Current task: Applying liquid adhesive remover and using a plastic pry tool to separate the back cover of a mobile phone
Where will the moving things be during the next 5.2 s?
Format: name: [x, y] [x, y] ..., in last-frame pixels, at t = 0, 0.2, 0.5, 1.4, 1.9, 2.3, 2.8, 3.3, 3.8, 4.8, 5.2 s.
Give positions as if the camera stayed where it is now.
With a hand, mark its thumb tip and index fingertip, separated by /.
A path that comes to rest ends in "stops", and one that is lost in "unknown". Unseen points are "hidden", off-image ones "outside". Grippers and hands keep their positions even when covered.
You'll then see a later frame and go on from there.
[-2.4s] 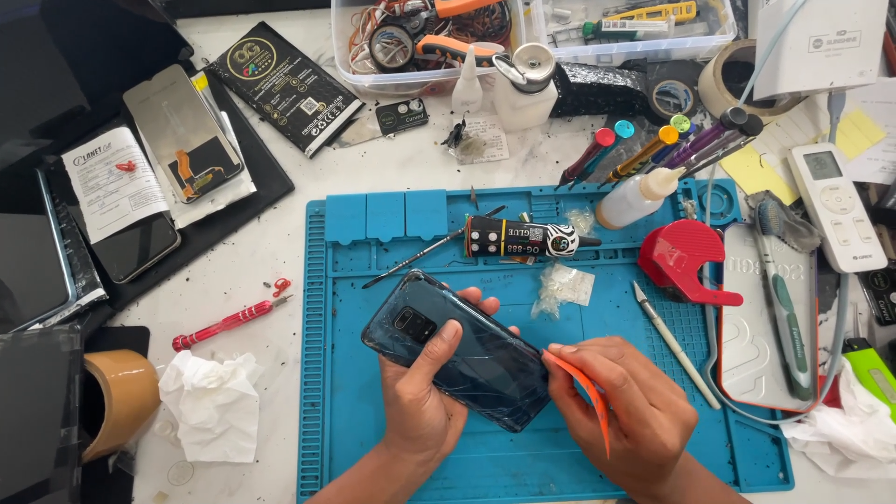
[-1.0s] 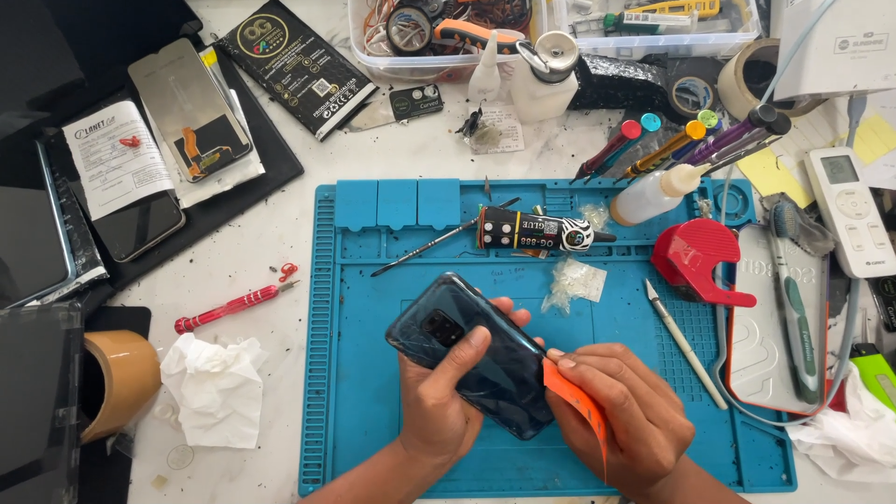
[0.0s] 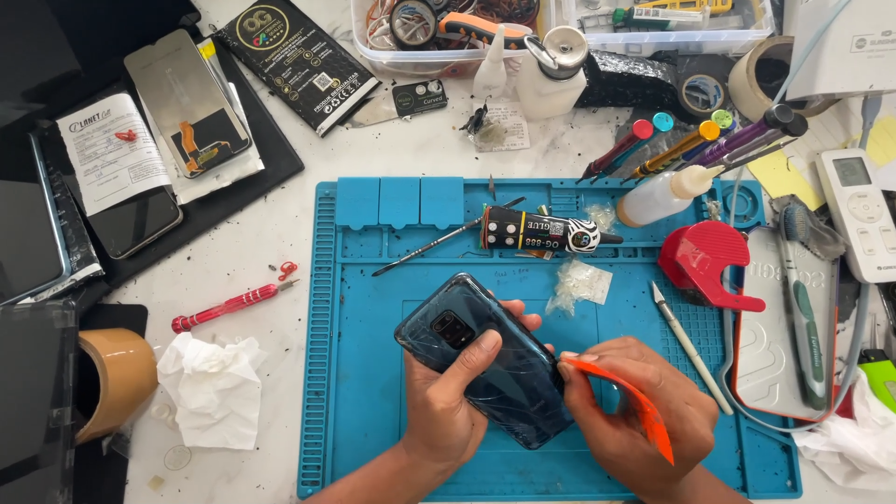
cracked blue smartphone: [484, 360] [486, 359] [488, 363] [492, 363] [492, 361] [494, 364] [492, 367] [499, 371] [505, 373] [509, 380] [518, 385]
orange plastic pry card: [630, 393] [627, 401] [624, 400] [631, 380] [628, 380] [635, 387] [610, 400] [625, 366] [623, 335] [617, 332] [623, 336]
left hand: [493, 335]/[493, 299] [495, 335]/[495, 300] [500, 339]/[500, 304] [493, 333]/[494, 297] [498, 336]/[502, 302] [502, 338]/[509, 308] [504, 343]/[508, 309] [507, 346]/[515, 311] [511, 342]/[524, 319] [525, 351]/[525, 320] [534, 357]/[533, 326]

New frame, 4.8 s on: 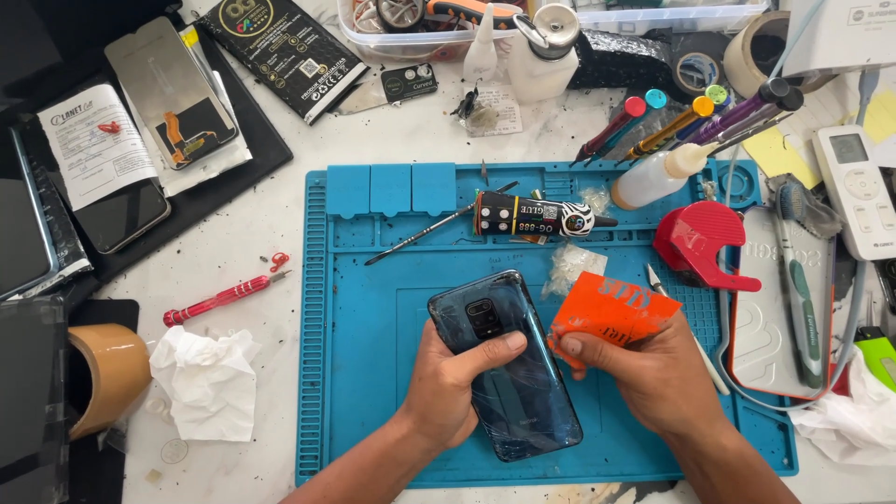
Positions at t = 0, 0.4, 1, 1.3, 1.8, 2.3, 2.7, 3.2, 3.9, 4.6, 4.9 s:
cracked blue smartphone: [504, 365] [512, 370] [516, 371] [515, 370] [485, 345] [489, 359] [479, 361] [475, 362] [450, 338] [450, 344] [441, 337]
orange plastic pry card: [612, 315] [618, 318] [615, 316] [619, 323] [594, 338] [589, 358] [577, 367] [567, 387] [576, 356] [566, 366] [569, 358]
left hand: [519, 336]/[519, 306] [529, 342]/[527, 311] [533, 346]/[532, 314] [524, 339]/[522, 304] [478, 302]/[483, 287] [469, 300]/[498, 264] [454, 297]/[494, 267] [454, 292]/[504, 274] [422, 282]/[447, 250] [441, 287]/[460, 251] [430, 283]/[445, 248]
right hand: [561, 338]/[564, 345] [559, 336]/[566, 344] [562, 332]/[572, 332] [562, 346]/[566, 345] [549, 375]/[553, 369] [556, 405]/[569, 404] [546, 418]/[562, 419] [545, 441]/[556, 440] [539, 402]/[548, 401] [530, 415]/[543, 412] [526, 403]/[548, 406]

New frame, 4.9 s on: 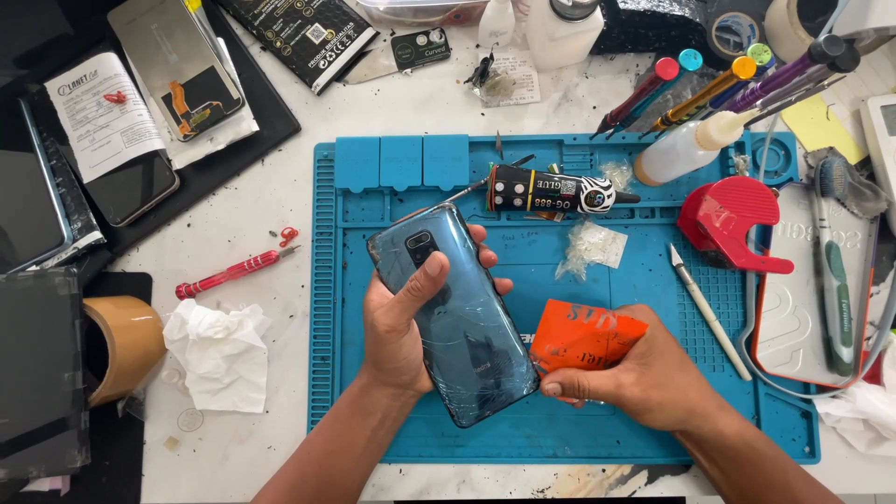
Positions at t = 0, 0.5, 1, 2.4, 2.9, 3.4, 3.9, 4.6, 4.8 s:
cracked blue smartphone: [452, 315] [439, 306] [435, 295] [445, 294] [440, 289] [429, 280] [542, 259] [552, 403] [550, 400]
orange plastic pry card: [584, 339] [586, 331] [586, 320] [581, 334] [566, 345] [560, 337] [701, 260] [660, 306] [688, 309]
left hand: [441, 259]/[457, 223] [418, 252]/[435, 213] [400, 253]/[423, 206] [379, 254]/[421, 212] [355, 265]/[416, 214] [314, 278]/[382, 205] [360, 247]/[497, 211] [575, 413]/[635, 365] [570, 424]/[628, 373]
right hand: [539, 384]/[561, 387] [536, 368]/[553, 372] [542, 352]/[544, 360] [525, 370]/[530, 386] [511, 377]/[518, 396] [516, 364]/[503, 377] [660, 288]/[655, 292] [644, 340]/[650, 359] [652, 345]/[653, 365]

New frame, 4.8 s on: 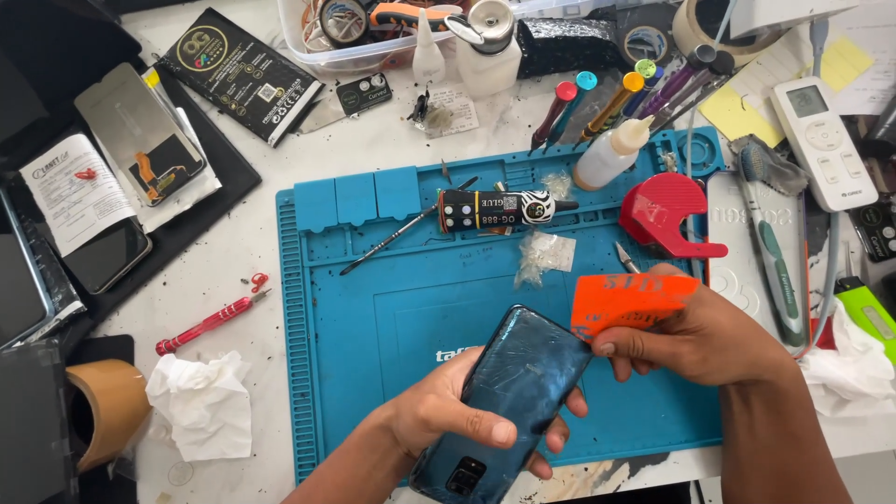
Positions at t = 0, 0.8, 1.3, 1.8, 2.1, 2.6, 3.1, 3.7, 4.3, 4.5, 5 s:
cracked blue smartphone: [503, 409] [491, 397] [495, 391] [495, 399] [480, 376] [488, 377] [472, 374] [458, 371] [458, 372] [447, 360] [440, 357]
orange plastic pry card: [630, 304] [614, 304] [618, 288] [610, 313] [580, 326] [583, 332] [566, 321] [558, 317] [559, 323] [550, 340] [547, 344]
left hand: [514, 429]/[578, 373] [509, 406]/[560, 355] [511, 371]/[542, 326] [516, 385]/[549, 354] [494, 342]/[507, 318] [497, 330]/[515, 318] [440, 323]/[498, 254] [424, 330]/[459, 266] [438, 339]/[456, 272] [414, 320]/[436, 260] [397, 311]/[425, 255]
right hand: [601, 342]/[607, 362] [574, 344]/[572, 356] [579, 327]/[585, 356] [579, 356]/[582, 371] [546, 364]/[546, 384] [547, 376]/[546, 388] [527, 356]/[531, 382] [520, 356]/[517, 363] [518, 359]/[516, 356] [513, 373]/[514, 377] [513, 385]/[509, 385]

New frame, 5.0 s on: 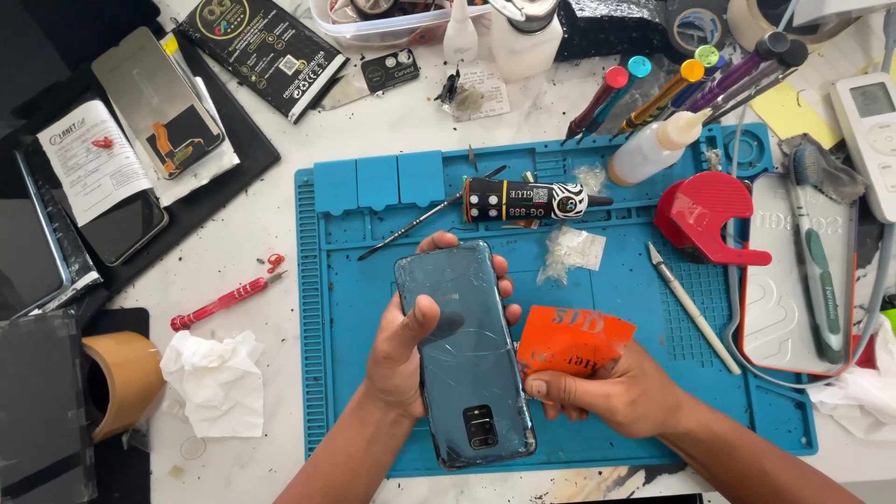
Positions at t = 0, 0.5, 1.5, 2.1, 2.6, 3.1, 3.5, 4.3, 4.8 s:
cracked blue smartphone: [466, 353] [467, 362] [460, 357] [442, 342] [431, 335] [432, 331] [434, 329] [425, 339] [428, 347]
orange plastic pry card: [573, 343] [570, 352] [567, 361] [566, 336] [549, 324] [495, 304] [513, 298] [534, 338] [555, 347]
left hand: [426, 303]/[454, 244] [432, 305]/[469, 251] [424, 293]/[459, 246] [408, 296]/[427, 236] [390, 320]/[398, 237] [403, 355]/[387, 260] [426, 379]/[396, 274] [329, 324]/[372, 238] [331, 331]/[376, 242]
right hand: [535, 383]/[530, 382] [533, 399]/[539, 406] [531, 410]/[527, 410] [530, 378]/[518, 372] [581, 329]/[609, 263] [515, 373]/[515, 341] [521, 363]/[533, 363] [569, 319]/[580, 321] [597, 280]/[595, 270]

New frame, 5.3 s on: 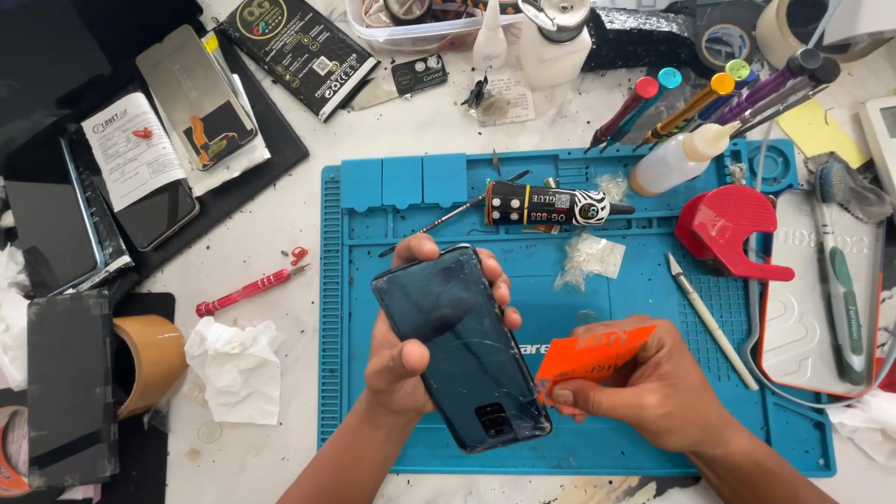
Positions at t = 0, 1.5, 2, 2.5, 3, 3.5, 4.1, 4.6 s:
cracked blue smartphone: [462, 347] [416, 306] [449, 330] [457, 334] [458, 335] [458, 336] [429, 316] [429, 313]
orange plastic pry card: [594, 357] [561, 379] [596, 325] [596, 331] [594, 333] [580, 355] [591, 329] [576, 337]
left hand: [414, 351]/[435, 257] [337, 255]/[363, 209] [390, 295]/[418, 233] [401, 293]/[428, 234] [404, 290]/[431, 234] [408, 286]/[434, 236] [365, 285]/[369, 230] [377, 287]/[365, 233]
right hand: [549, 393]/[550, 390] [527, 421]/[527, 419] [550, 352]/[546, 345] [548, 361]/[544, 351] [545, 365]/[543, 352] [540, 403]/[537, 387] [540, 361]/[546, 355] [524, 375]/[541, 363]

